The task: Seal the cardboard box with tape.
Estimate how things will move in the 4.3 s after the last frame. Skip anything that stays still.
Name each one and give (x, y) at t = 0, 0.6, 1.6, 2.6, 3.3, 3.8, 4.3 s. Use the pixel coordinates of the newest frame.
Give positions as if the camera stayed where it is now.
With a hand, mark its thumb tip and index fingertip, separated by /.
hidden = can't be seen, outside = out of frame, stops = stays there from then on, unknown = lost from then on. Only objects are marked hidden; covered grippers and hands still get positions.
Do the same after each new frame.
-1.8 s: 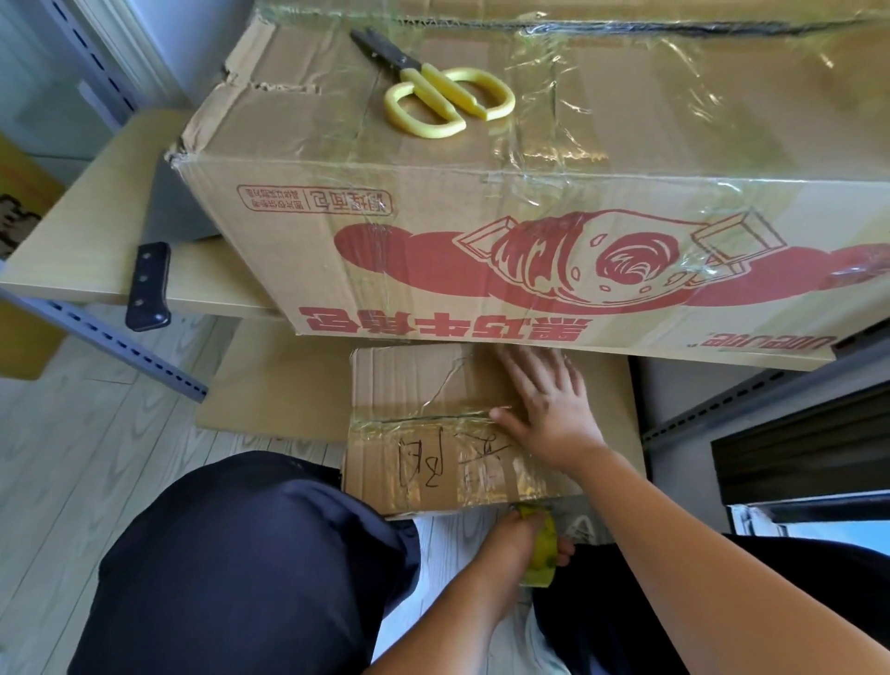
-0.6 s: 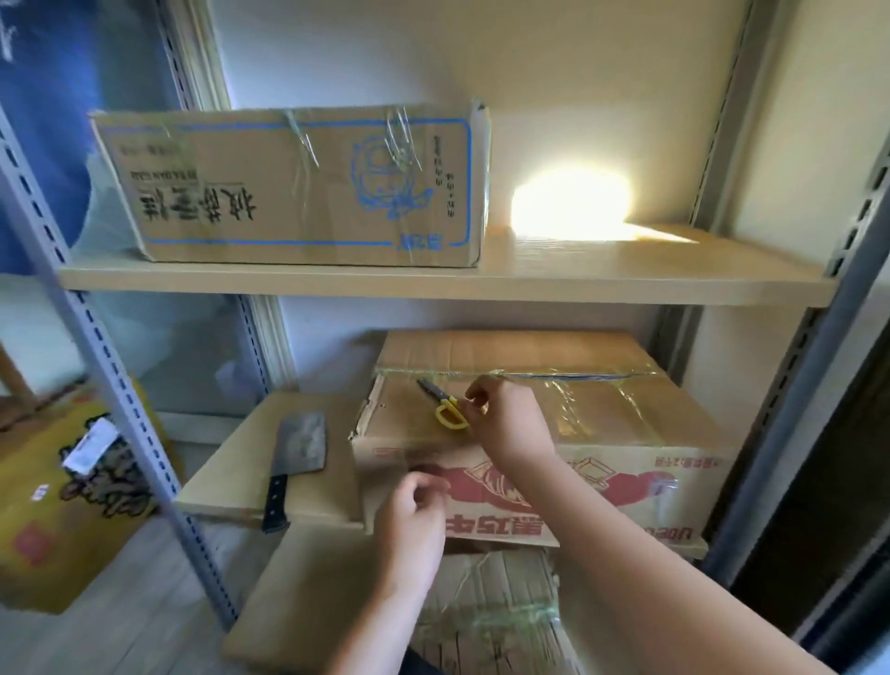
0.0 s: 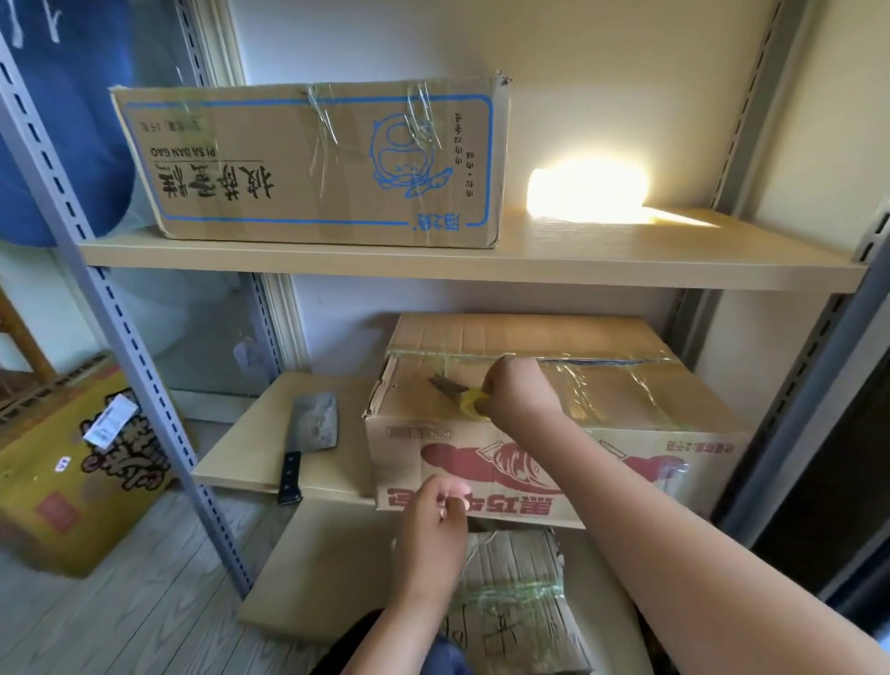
small cardboard box with handwriting: (515, 605) (515, 605) (477, 590) (484, 582) (506, 614) stops
yellow-handled scissors: (466, 397) (540, 644) (525, 621) (526, 557) (553, 565) outside outside
yellow-green tape roll: hidden outside outside (517, 669) (467, 664) outside outside
left hand: (452, 496)/(472, 494) outside outside (547, 618)/(543, 661) (481, 632)/(448, 654) (457, 644)/(450, 665) (448, 652)/(445, 664)
right hand: (486, 400)/(494, 405) (554, 645)/(551, 626) (551, 632)/(532, 606) (527, 568)/(538, 562) (555, 569)/(569, 563) outside (459, 666)/outside

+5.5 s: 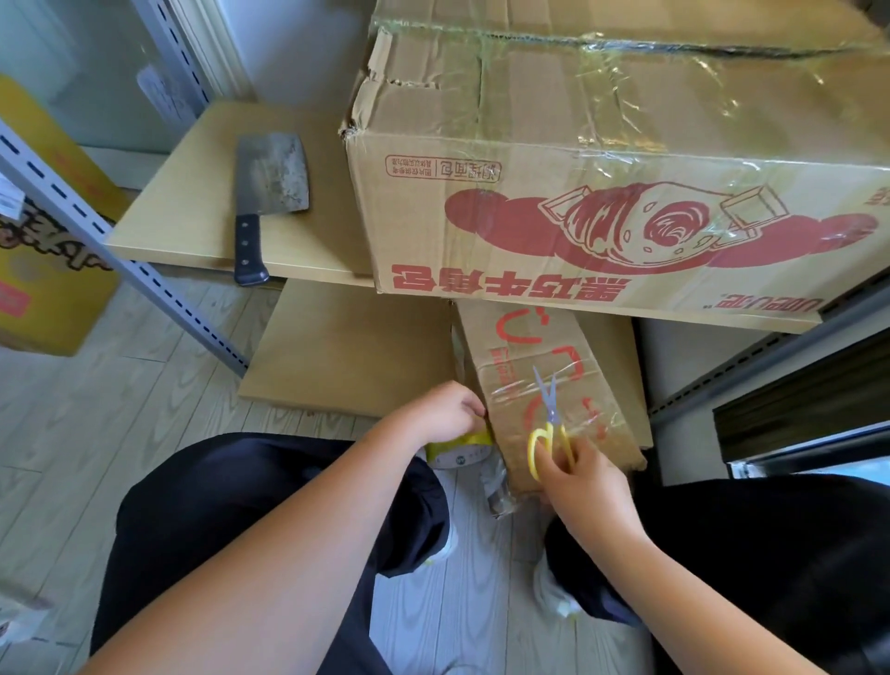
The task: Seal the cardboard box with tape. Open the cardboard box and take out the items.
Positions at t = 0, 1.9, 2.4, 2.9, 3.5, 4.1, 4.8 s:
small cardboard box with handwriting: (540, 390) (576, 383) (569, 376) (467, 424) (507, 387) stops
yellow-handled scissors: (551, 425) (663, 362) (656, 344) (532, 378) (572, 398) (729, 115) (722, 104)
yellow-green tape roll: (460, 445) (518, 464) (492, 474) (422, 506) (428, 376) (589, 240) (653, 77)
left hand: (481, 422)/(486, 415) (546, 418)/(536, 429) (526, 419)/(516, 443) (426, 453)/(413, 464) (446, 336)/(440, 332) (647, 74)/(642, 120) outside
right hand: (531, 434)/(549, 465) (662, 357)/(658, 369) (658, 327)/(644, 348) (536, 390)/(544, 386) (582, 406)/(598, 414) (773, 159)/(799, 121) outside

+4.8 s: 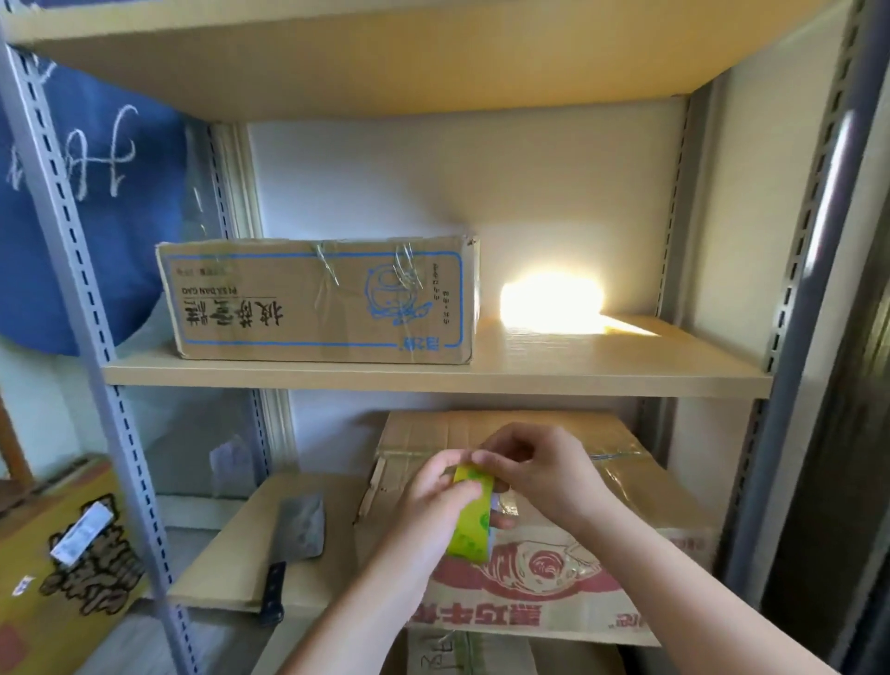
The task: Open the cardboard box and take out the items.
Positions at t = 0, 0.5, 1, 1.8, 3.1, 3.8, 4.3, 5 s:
small cardboard box with handwriting: (470, 654) (470, 654) (470, 654) outside outside outside outside outside
yellow-green tape roll: (473, 514) (549, 449) (538, 423) (538, 423) (538, 423) (538, 423) (535, 429) (504, 490)
left hand: (476, 489)/(486, 462) (544, 404)/(528, 397) (508, 404)/(496, 412) outside outside (491, 657)/(500, 673) (524, 408)/(535, 438) (517, 474)/(514, 502)
right hand: (471, 455)/(481, 461) (546, 347)/(547, 358) (544, 333)/(558, 329) outside outside outside (560, 385)/(566, 413) (520, 452)/(530, 462)

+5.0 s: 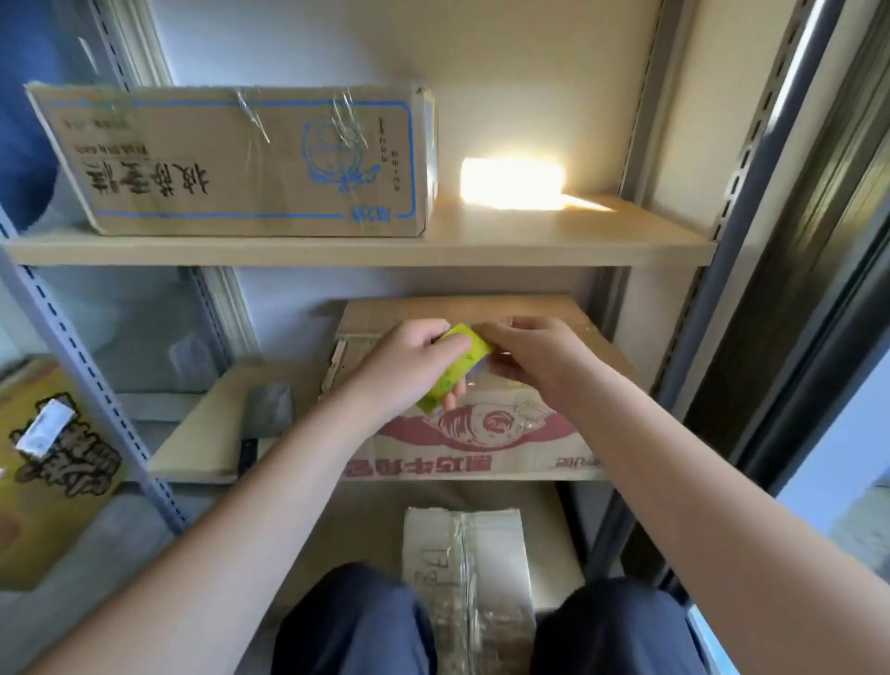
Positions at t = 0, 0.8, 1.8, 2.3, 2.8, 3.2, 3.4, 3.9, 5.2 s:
small cardboard box with handwriting: (467, 585) (464, 580) (462, 588) (483, 612) (485, 592) (506, 585) (513, 587) (497, 589) (476, 588)
yellow-green tape roll: (456, 365) (384, 562) (391, 569) (426, 545) (465, 517) (392, 543) (392, 540) (403, 557) (425, 529)
left hand: (465, 342)/(462, 366) (398, 538)/(375, 552) (412, 539)/(397, 559) unknown
right hand: (471, 326)/(480, 335) (457, 538)/(451, 552) (459, 543)/(514, 522) (526, 524)/(546, 526) (481, 492)/(483, 497) (515, 492)/(519, 503) (522, 495)/(526, 511) (500, 500)/(496, 513) (498, 506)/(498, 528)

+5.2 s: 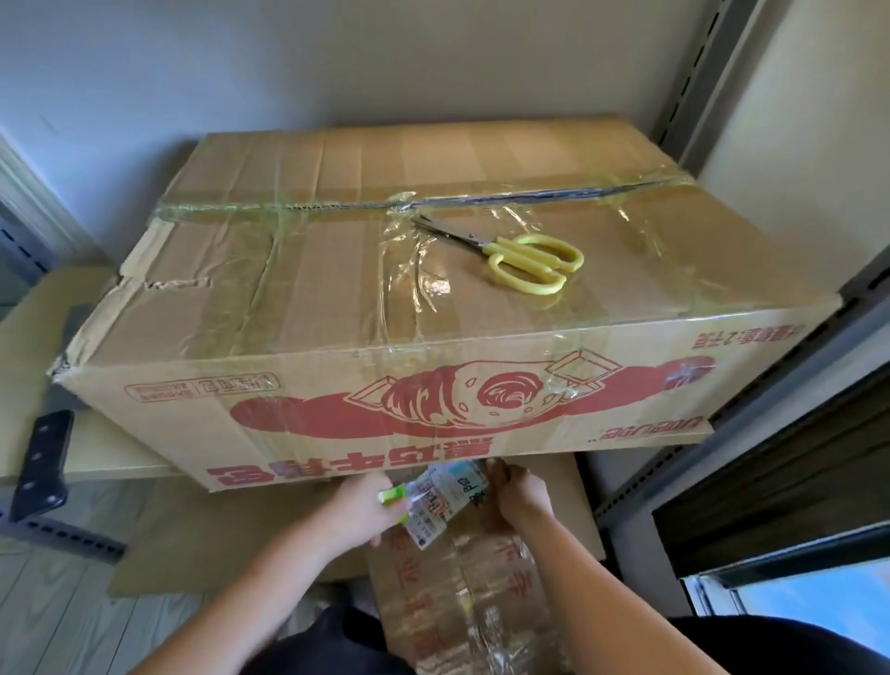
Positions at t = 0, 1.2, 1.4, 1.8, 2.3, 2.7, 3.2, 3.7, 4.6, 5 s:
small cardboard box with handwriting: (466, 585) (475, 584) (490, 589) (480, 605) (505, 622) (519, 614) (518, 614) (508, 615) (505, 606) (489, 616)
yellow-green tape roll: (391, 495) (341, 532) (339, 537) (412, 493) (475, 490) (417, 515) (390, 527) (380, 528) (422, 500) (398, 502)
left hand: (415, 498)/(396, 516) (357, 514)/(333, 542) (366, 524)/(362, 531) (411, 514)/(418, 496) (488, 470)/(472, 506) (446, 504)/(409, 524) (415, 518)/(384, 539) (384, 521)/(378, 496) (440, 476)/(430, 475) (427, 488)/(392, 496)
right hand: (494, 456)/(494, 480) (468, 451)/(483, 464) (489, 453)/(497, 462) (523, 476)/(519, 500) (510, 442)/(503, 446) (525, 442)/(528, 459) (534, 451)/(536, 458) (408, 501)/(497, 456) (555, 485)/(551, 483) (540, 499)/(535, 502)

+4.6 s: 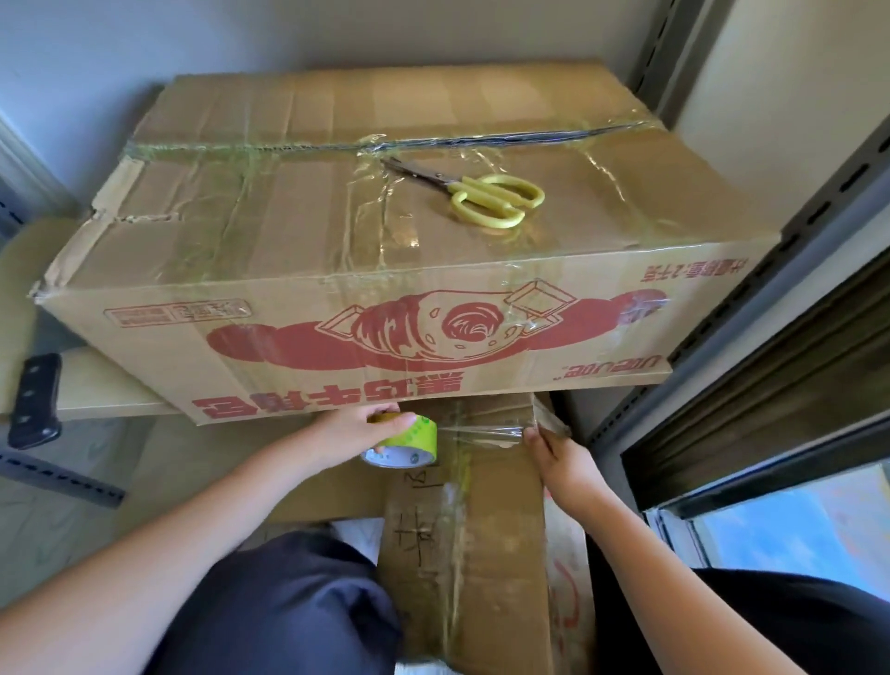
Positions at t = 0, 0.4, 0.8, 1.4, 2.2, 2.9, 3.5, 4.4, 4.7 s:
small cardboard box with handwriting: (480, 536) (467, 548) (466, 543) (467, 531) (440, 491) stops
yellow-handled scissors: (470, 193) (470, 193) (470, 193) (470, 193) (447, 194) (356, 516) (370, 481) (342, 510) (333, 510)
yellow-green tape roll: (400, 440) (379, 443) (349, 455) (353, 472) (319, 484) (319, 484) (316, 480) (275, 507) (254, 525)
left hand: (417, 417)/(409, 418) (406, 430)/(373, 437) (369, 434)/(334, 450) (371, 448)/(359, 463) (364, 445)/(327, 478) (251, 487)/(255, 498) (326, 491)/(329, 475) (312, 480)/(312, 475) (295, 486)/(292, 486)
right hand: (527, 427)/(525, 428) (515, 443)/(512, 447) (510, 439)/(509, 445) (374, 442)/(407, 416) (475, 168)/(462, 152) (319, 532)/(366, 558) (329, 456)/(344, 506) (307, 499)/(320, 532) (298, 510)/(314, 539)

